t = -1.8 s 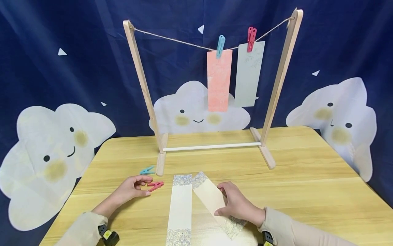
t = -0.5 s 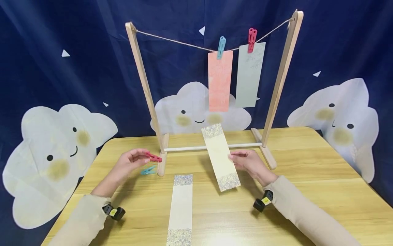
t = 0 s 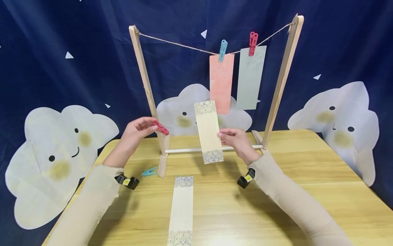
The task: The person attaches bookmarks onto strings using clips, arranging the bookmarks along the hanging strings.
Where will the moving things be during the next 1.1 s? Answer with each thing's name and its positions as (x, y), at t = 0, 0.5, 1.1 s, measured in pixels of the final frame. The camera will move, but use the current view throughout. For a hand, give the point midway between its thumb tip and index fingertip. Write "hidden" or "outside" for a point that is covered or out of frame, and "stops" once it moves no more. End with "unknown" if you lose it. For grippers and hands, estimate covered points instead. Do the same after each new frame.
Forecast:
cream bookmark with patterned ends: (209, 132) (202, 108) (200, 97)
red clothespin: (161, 128) (175, 93) (185, 48)
left hand: (155, 124) (172, 85) (183, 33)
right hand: (218, 134) (211, 111) (209, 100)

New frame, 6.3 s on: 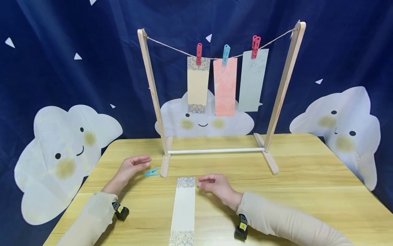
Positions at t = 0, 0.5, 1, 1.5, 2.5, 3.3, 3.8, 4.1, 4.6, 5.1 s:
white bookmark with patterned ends: (184, 210) (184, 210) (184, 210) (184, 208) (193, 199) (202, 175) (195, 147) (191, 134) (186, 113) (183, 99)
light blue clothespin: (152, 172) (152, 172) (152, 172) (152, 171) (152, 170) (148, 144) (156, 119) (160, 103) (166, 73) (169, 43)
left hand: (147, 161) (147, 163) (149, 167) (154, 171) (155, 171) (147, 141) (155, 117) (159, 98) (164, 65) (168, 32)
right hand: (198, 184) (193, 196) (190, 197) (188, 196) (194, 193) (204, 167) (201, 143) (198, 131) (194, 111) (191, 99)

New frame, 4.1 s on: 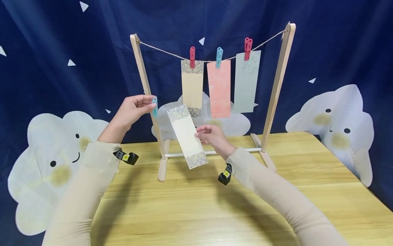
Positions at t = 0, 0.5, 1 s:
white bookmark with patterned ends: (187, 137) (182, 115) (178, 102)
light blue clothespin: (155, 107) (160, 77) (162, 47)
left hand: (154, 101) (158, 69) (161, 37)
right hand: (194, 134) (190, 114) (186, 102)

